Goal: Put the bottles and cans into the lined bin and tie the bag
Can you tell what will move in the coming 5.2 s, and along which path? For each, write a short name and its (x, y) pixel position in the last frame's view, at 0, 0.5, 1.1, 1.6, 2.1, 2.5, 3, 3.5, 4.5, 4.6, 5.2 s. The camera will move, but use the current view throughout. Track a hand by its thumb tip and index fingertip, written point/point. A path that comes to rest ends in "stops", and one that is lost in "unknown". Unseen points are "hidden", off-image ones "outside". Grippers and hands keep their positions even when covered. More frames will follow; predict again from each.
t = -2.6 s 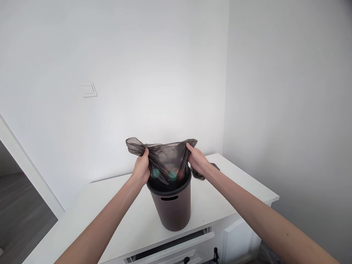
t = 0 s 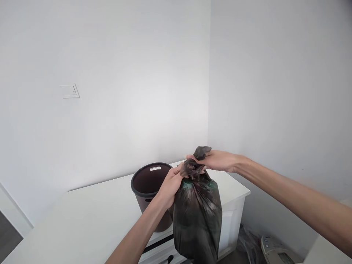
black trash bag with bottles and cans: (197, 213) (195, 204) (198, 209) (195, 211) (199, 194) (202, 200) (207, 196) (212, 174) (202, 182) stops
left hand: (192, 172)/(191, 177) (188, 173)/(189, 186) (173, 159)/(182, 169) (186, 152)/(195, 163) (187, 151)/(190, 153) (188, 153)/(191, 157) (211, 152)/(215, 157) (165, 182)/(162, 170) (132, 223)/(129, 222) stops
right hand: (187, 164)/(192, 171) (201, 167)/(195, 164) (201, 160)/(193, 166) (198, 160)/(191, 165) (206, 172)/(202, 176) (228, 197)/(221, 200) (203, 181)/(203, 175) (221, 158)/(215, 158) (185, 209)/(180, 201) (182, 213)/(177, 206) (176, 206)/(176, 202)

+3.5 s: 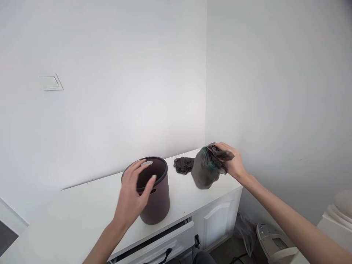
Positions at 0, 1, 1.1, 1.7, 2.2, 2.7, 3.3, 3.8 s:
black trash bag with bottles and cans: (206, 167) (196, 176) stops
empty black bin liner: (184, 165) (184, 165) (184, 165) (184, 165) (184, 165) (173, 165) (184, 198) outside
left hand: (155, 178)/(151, 166) (125, 221)/(122, 219) (125, 221)/(122, 220) (125, 222)/(123, 220) (125, 223)/(124, 220) (125, 223)/(124, 222) (128, 226)/(126, 217) (140, 242)/(146, 243)
right hand: (216, 151)/(210, 151) (180, 203)/(176, 196) (178, 207)/(172, 200) (171, 201)/(171, 197) unknown

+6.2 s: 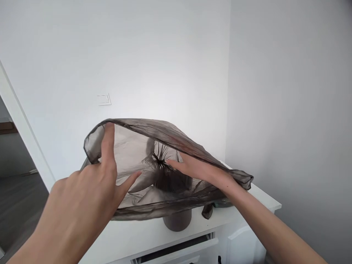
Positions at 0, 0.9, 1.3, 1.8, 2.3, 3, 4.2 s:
purple waste bin: (176, 205) (176, 205) (176, 205) (176, 205) (176, 205) (176, 205) (175, 190)
empty black bin liner: (159, 167) (180, 173) (178, 173) (172, 173) (175, 178) (173, 195) (173, 185)
left hand: (136, 171)/(105, 131) (170, 181)/(167, 175) (170, 182)/(168, 181) (161, 166)/(149, 177) (150, 172)/(153, 181) (145, 220)/(148, 200) (140, 218)/(139, 212)

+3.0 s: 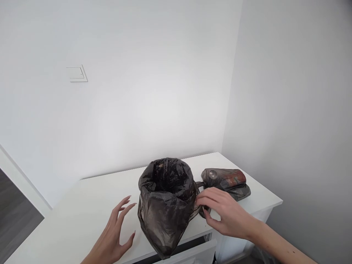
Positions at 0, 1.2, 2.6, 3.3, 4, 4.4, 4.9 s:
purple waste bin: (167, 204) (169, 188) (194, 160) stops
empty black bin liner: (167, 202) (167, 185) (194, 155) stops
left hand: (131, 230)/(136, 205) (127, 222)/(127, 214) (128, 227)/(127, 213) (133, 226)/(129, 211) stops
right hand: (207, 211)/(195, 207) (152, 167)/(166, 172) (175, 198)/(172, 191) (180, 211)/(180, 214) stops

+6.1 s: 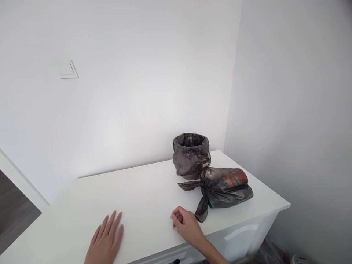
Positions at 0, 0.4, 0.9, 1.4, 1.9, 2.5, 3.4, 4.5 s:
black trash bag with bottles and cans: (225, 187) (225, 187) (218, 191) (170, 210) (162, 211) (165, 208) (172, 207) (171, 211)
left hand: (121, 231)/(120, 213) (122, 231)/(122, 213) (122, 231)/(121, 214) (138, 247)/(140, 238) (148, 247)/(151, 234) (136, 224)/(134, 231) (165, 213)/(166, 218) (145, 212)/(157, 217)
right hand: (173, 215)/(173, 220) (198, 198)/(195, 195) (207, 206)/(201, 204) (166, 243)/(158, 239) (168, 239)/(157, 234) (178, 222)/(168, 218) (176, 226)/(178, 232) (166, 247)/(167, 250)

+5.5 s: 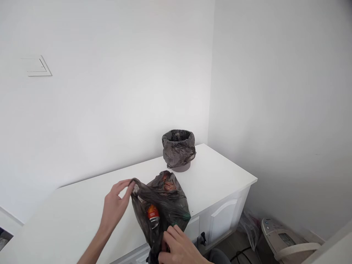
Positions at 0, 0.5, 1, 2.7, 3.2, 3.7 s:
black trash bag with bottles and cans: (164, 205) (156, 205) (154, 208) (150, 206) (146, 208) (148, 209)
orange soda can: (153, 214) (145, 215) hidden hidden (72, 232) (70, 237)
left hand: (134, 184)/(135, 183) (140, 228)/(152, 227) unknown
right hand: (157, 260)/(163, 261) (168, 244)/(157, 233) (159, 237)/(154, 219) (168, 214)/(162, 207) (165, 205)/(159, 202) (172, 212)/(171, 213)

